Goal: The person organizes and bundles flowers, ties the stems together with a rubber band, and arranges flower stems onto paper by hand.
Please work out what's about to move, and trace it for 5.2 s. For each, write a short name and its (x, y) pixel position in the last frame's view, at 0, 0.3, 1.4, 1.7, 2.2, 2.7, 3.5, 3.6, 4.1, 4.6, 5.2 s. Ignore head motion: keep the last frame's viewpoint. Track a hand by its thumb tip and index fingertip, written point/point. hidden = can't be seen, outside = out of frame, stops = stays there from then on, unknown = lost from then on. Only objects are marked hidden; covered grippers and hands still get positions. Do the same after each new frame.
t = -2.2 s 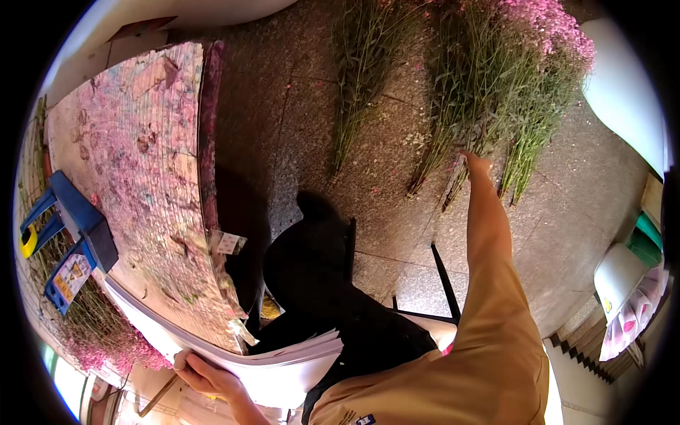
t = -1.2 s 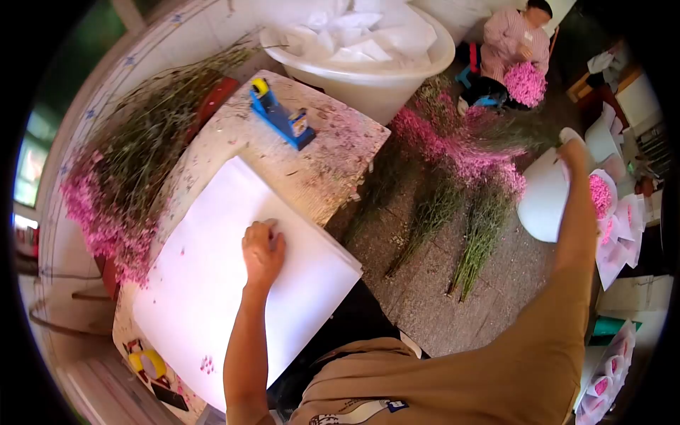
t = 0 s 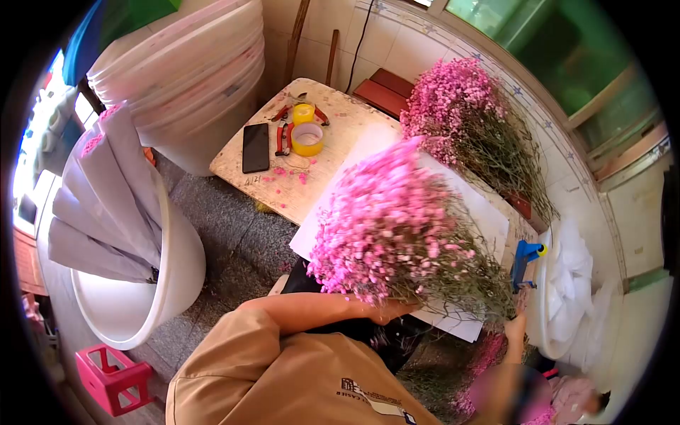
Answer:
bunch of pink baby's breath flowers: (409, 234) (430, 237) (387, 235) (394, 229) (414, 228) (417, 235) (415, 224) (419, 219) (422, 233) stops
single pink flower stem: hidden hidden hidden hidden hidden hidden hidden hidden (526, 209) (436, 252) (447, 248)
left hand: (393, 315)/(419, 304) (375, 320)/(387, 294) (380, 261)/(381, 245) (387, 265)/(390, 242) (380, 201)/(400, 186) (325, 304)/(341, 299) (377, 309)/(377, 311) (387, 314)/(390, 309) (390, 281)/(406, 269) (381, 174)/(394, 160) (453, 144)/(470, 126)
right hand: (502, 319)/(511, 303) (523, 300)/(531, 289) (394, 200)/(390, 198) (415, 188)/(415, 182) (362, 274)/(393, 230) (484, 247)/(507, 219) (460, 276)/(479, 237) (463, 273)/(480, 240) (543, 260)/(547, 245) (486, 283)/(486, 262) (487, 245)/(492, 242)

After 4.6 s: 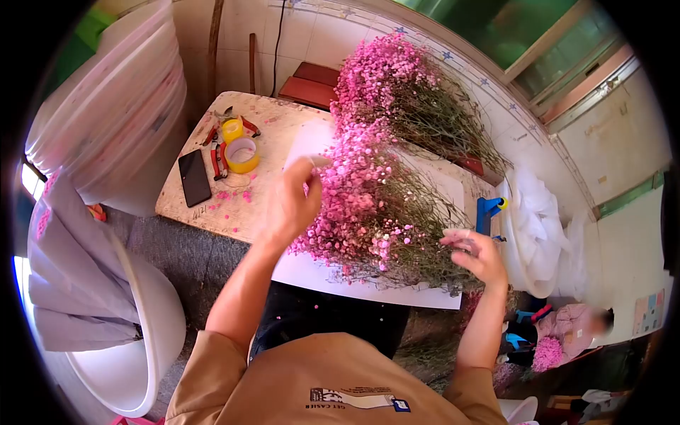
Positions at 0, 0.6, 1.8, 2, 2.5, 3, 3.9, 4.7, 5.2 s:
single pink flower stem: (395, 239) (406, 231) (406, 231) (406, 231) (406, 231) (406, 231) (406, 231) (462, 221) (423, 223)
left hand: (320, 178)/(330, 161) (387, 133)/(402, 112) (363, 131)/(374, 106) (363, 126)/(370, 102) (338, 139)/(343, 115) (336, 153)/(341, 128) (341, 135)/(342, 106) (349, 139)/(356, 114) (325, 158)/(324, 132)
right hand: (453, 256)/(448, 236) (445, 218)/(449, 213) (499, 256)/(500, 250) (491, 275)/(491, 271) (490, 273)/(493, 261) (472, 263)/(478, 259) (479, 258)/(493, 237) (543, 262)/(531, 242) (503, 232)/(489, 220)

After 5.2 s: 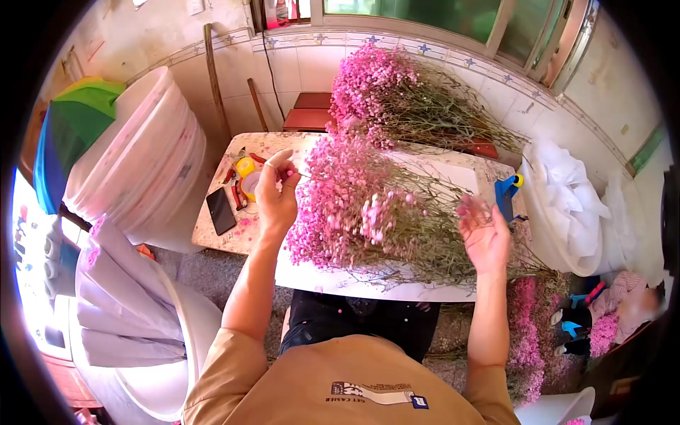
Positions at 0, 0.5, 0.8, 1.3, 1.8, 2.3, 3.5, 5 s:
bunch of pink baby's breath flowers: (377, 218) (377, 218) (377, 218) (394, 206) (395, 213) (407, 219) (402, 209) (372, 228)
single pink flower stem: (404, 212) (535, 156) (447, 236) (430, 302) (470, 310) (470, 310) (450, 311) (233, 160)
left hand: (298, 173)/(290, 153) (309, 170)/(309, 153) (321, 141)/(330, 120) (490, 262)/(492, 253) (503, 266)/(504, 260) (518, 283)/(513, 277) (552, 270)/(540, 263) unknown
right hand: (499, 206)/(480, 197) (599, 217)/(593, 200) (549, 253)/(541, 238) (489, 302)/(473, 290) (535, 299)/(529, 294) (558, 281)/(552, 280) (583, 254)/(573, 248) (541, 259)/(534, 279)

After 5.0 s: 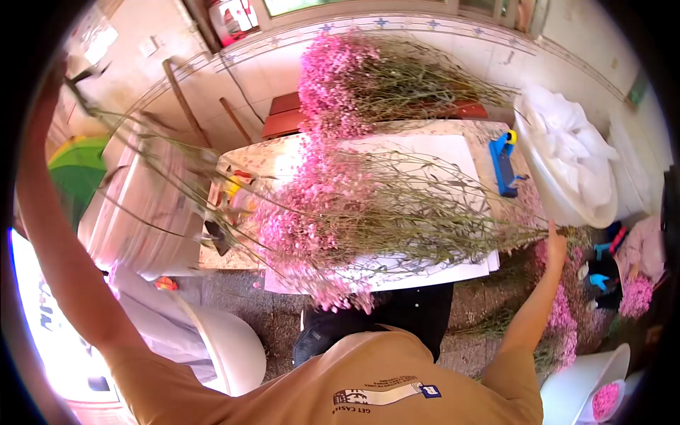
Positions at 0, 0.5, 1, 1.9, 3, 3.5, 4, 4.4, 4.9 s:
bunch of pink baby's breath flowers: (367, 218) (368, 216) (369, 215) (336, 212) (326, 220) (319, 215) (366, 202) (400, 193) (415, 189)
single pink flower stem: (202, 191) (197, 130) (211, 11) hidden hidden hidden hidden hidden hidden

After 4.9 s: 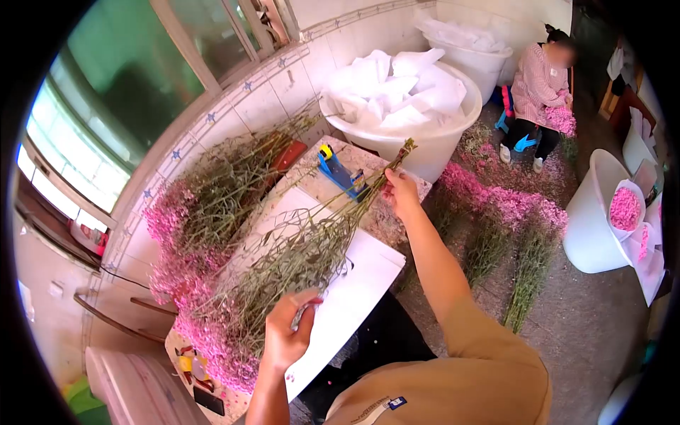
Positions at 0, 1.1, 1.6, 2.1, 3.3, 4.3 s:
bunch of pink baby's breath flowers: (276, 282) (228, 336) (238, 334) (255, 321) (253, 325) (249, 319)
thin rubber band: (408, 148) (453, 145) (468, 143) (481, 142) (471, 167) (483, 172)
left hand: (311, 309)/(316, 294) (391, 205)/(395, 162) (439, 235)/(439, 217) (406, 199)/(406, 186) (407, 211)/(404, 193) (407, 211)/(403, 196)
right hand: (388, 170)/(388, 174) (471, 139)/(471, 138) (520, 103)/(525, 116) (513, 140)/(509, 148) (492, 194)/(512, 206) (525, 159)/(526, 165)

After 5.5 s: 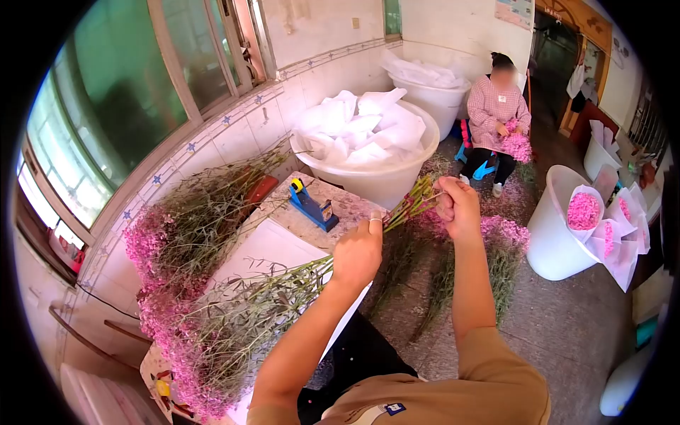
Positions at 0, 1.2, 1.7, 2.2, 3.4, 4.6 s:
bunch of pink baby's breath flowers: (244, 324) (217, 353) (209, 359) (217, 344) (190, 281) (181, 290)
left hand: (373, 235)/(375, 218) (322, 330)/(316, 312) (178, 411)/(175, 409) (172, 401)/(162, 397) (206, 324)/(201, 322) (213, 338)/(211, 333)
right hand: (445, 178)/(440, 185) (324, 337)/(304, 316) (291, 357)/(253, 324) (287, 331)/(242, 302) (230, 268)/(202, 246) (108, 135)/(114, 121)

